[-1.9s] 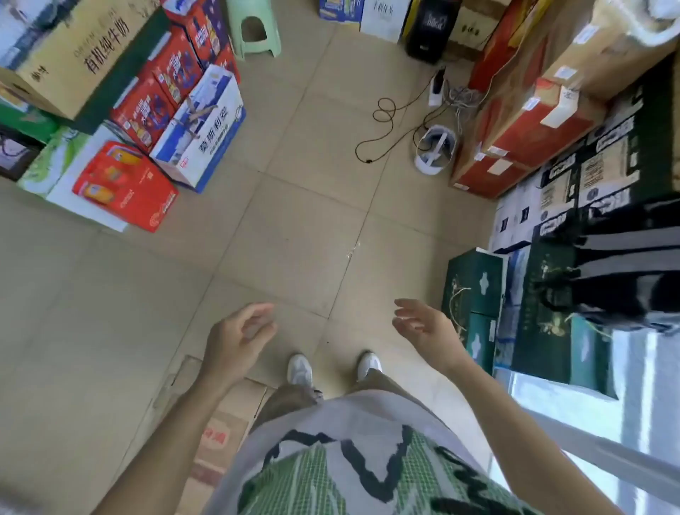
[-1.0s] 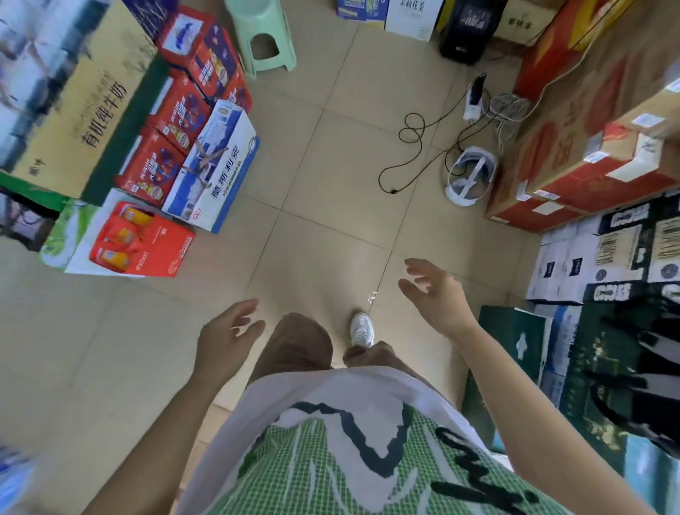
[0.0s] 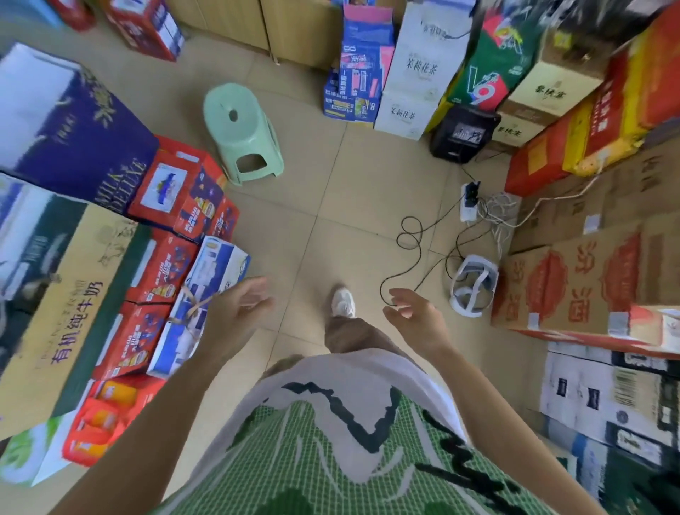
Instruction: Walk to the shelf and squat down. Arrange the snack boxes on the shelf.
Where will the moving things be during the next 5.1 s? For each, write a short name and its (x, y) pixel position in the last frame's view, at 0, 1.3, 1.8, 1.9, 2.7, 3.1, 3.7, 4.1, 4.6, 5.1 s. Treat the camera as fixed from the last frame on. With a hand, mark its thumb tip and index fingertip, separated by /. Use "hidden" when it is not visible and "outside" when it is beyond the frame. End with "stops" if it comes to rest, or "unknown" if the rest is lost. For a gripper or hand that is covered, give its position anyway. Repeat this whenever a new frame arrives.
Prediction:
left hand: (271, 300)/(271, 279) outside outside outside outside outside outside outside outside outside
right hand: (387, 309)/(389, 292) outside outside outside outside outside outside outside outside outside

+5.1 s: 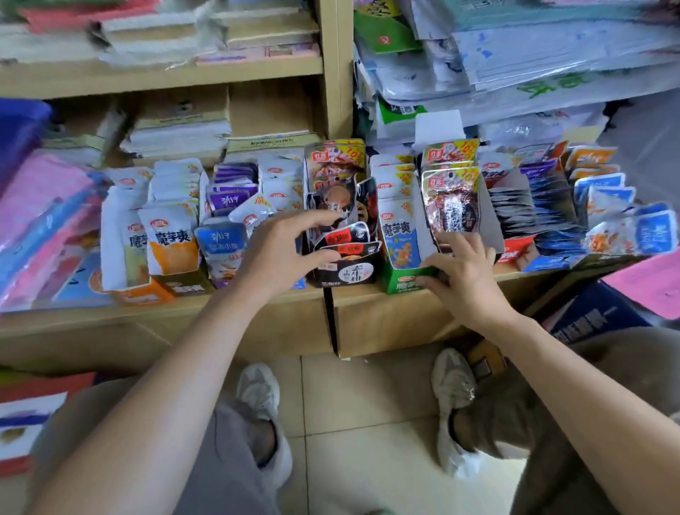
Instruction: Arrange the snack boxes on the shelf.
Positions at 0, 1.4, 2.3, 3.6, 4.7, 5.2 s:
green konjac snack box: (399, 231) (464, 202) (488, 189) (289, 279) (280, 234) (280, 234)
purple fish snack box: (227, 225) (227, 225) (227, 225) (231, 256) (188, 295) (291, 268)
blue konjac snack box: (279, 196) (279, 196) (331, 216) (326, 225) stops
black snack box with round white logo: (341, 218) (342, 220) (388, 216) stops
left hand: (336, 256)/(337, 215) (338, 269)/(310, 219) (362, 268)/(359, 209) (258, 313)/(206, 295) (223, 361)/(174, 353) unknown
right hand: (419, 284)/(427, 276) (455, 275)/(504, 262) (489, 249)/(538, 226) (307, 338)/(321, 314) (299, 282)/(317, 246) (405, 275)/(430, 250)

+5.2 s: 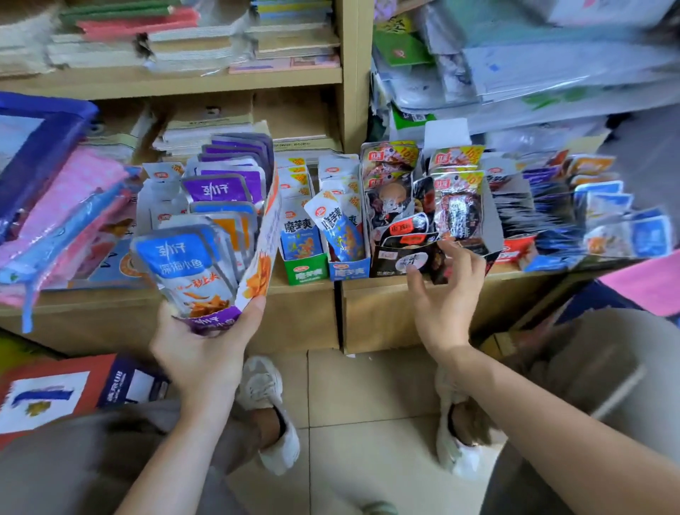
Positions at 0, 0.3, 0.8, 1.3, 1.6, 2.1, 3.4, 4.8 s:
purple fish snack box: (308, 255) (376, 241) (505, 215) (647, 207) outside outside outside outside
black snack box with round white logo: (396, 212) (396, 212) (396, 212) (396, 212) (396, 212) (397, 212) (379, 212) (379, 212)
black vegetarian steak snack box: (459, 210) (459, 210) (459, 210) (459, 210) (482, 187) (476, 188) (496, 201) (496, 201)
right hand: (411, 266)/(436, 244) (429, 272)/(437, 244) (497, 284)/(531, 218) (644, 253)/(641, 214) outside outside outside outside

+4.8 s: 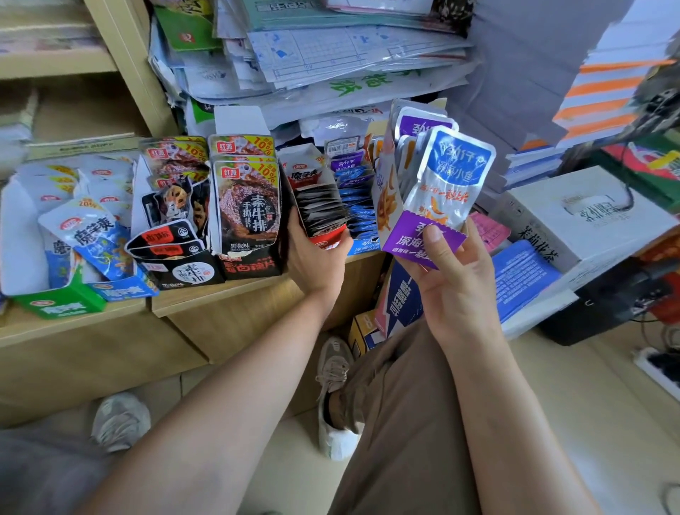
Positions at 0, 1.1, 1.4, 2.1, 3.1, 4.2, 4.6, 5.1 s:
purple fish snack box: (427, 191) (400, 214) (334, 254) (306, 232) (297, 208) stops
red konjac snack box: (317, 200) (246, 237) (121, 226) (118, 255) outside outside outside outside
left hand: (347, 229)/(294, 206) (273, 297)/(223, 261) (150, 292)/(88, 272) (149, 315)/(90, 287) (33, 336)/outside outside (37, 316)/outside (58, 344)/outside
right hand: (426, 229)/(434, 204) (411, 254)/(415, 222) (344, 295)/(347, 262) (307, 270)/(338, 270) (201, 316)/(199, 294) (114, 288)/(111, 279) (130, 313)/(88, 276) (150, 328)/(113, 273)

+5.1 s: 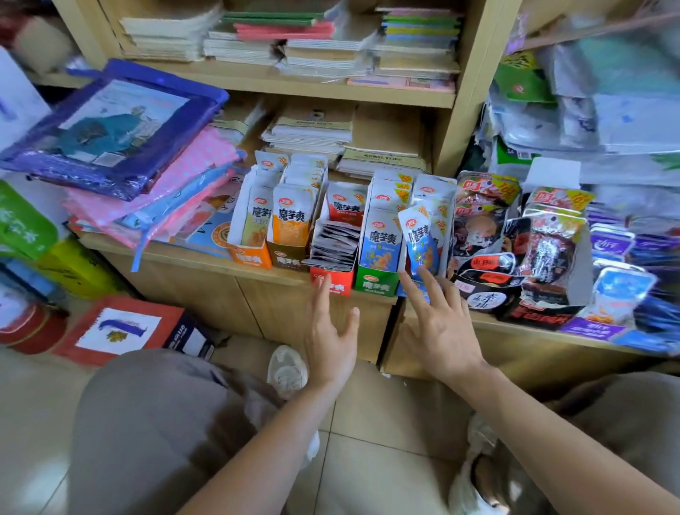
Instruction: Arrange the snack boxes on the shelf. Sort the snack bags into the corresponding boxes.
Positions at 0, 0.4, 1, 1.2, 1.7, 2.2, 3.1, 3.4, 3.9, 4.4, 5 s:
black snack box with round white logo: (486, 246) (486, 246) (486, 246) (486, 246) (486, 246) (478, 244) (470, 232) stops
black vegetarian steak snack box: (550, 257) (550, 257) (550, 257) (550, 257) (550, 257) (540, 252) (528, 251) stops
left hand: (352, 308)/(327, 276) (342, 302)/(340, 274) (289, 281)/(286, 243) (290, 280)/(278, 239) (436, 303)/(436, 271) (464, 283)/(440, 269) (530, 297)/(515, 296) (531, 297)/(517, 297) (501, 287)/(509, 277) (310, 245)/(315, 238) (251, 208)/(250, 185)
right hand: (408, 325)/(408, 271) (404, 316)/(395, 265) (388, 308)/(375, 260) (389, 311)/(378, 260) (521, 322)/(546, 301) (522, 322)/(524, 301) (622, 324)/(657, 311) (624, 330)/(638, 314) (592, 310)/(596, 284) (376, 262)/(370, 263) (278, 259)/(270, 204)

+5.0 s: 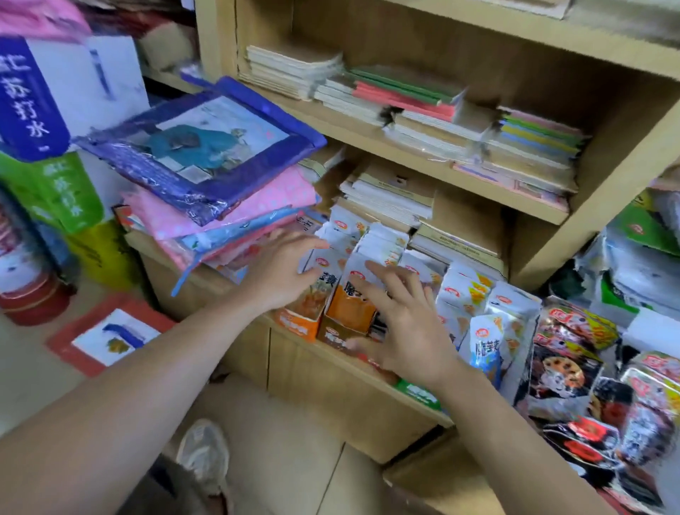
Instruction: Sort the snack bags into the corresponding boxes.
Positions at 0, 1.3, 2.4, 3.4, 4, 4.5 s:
olive green konjac snack bag: (319, 281) (306, 277) (372, 254) (426, 271) (425, 265) (417, 265)
orange konjac snack bag: hidden hidden (329, 278) (314, 284) (314, 237) (326, 265)
left hand: (321, 267)/(326, 242) (303, 246)/(309, 246) (355, 203)/(356, 191) (324, 256)/(345, 229) (295, 200)/(300, 197) (290, 227)/(303, 222)
right hand: (342, 343)/(350, 277) (361, 312)/(375, 267) (381, 277)/(399, 223) (433, 281)/(442, 263) (430, 272)/(439, 260) (426, 270)/(433, 259)

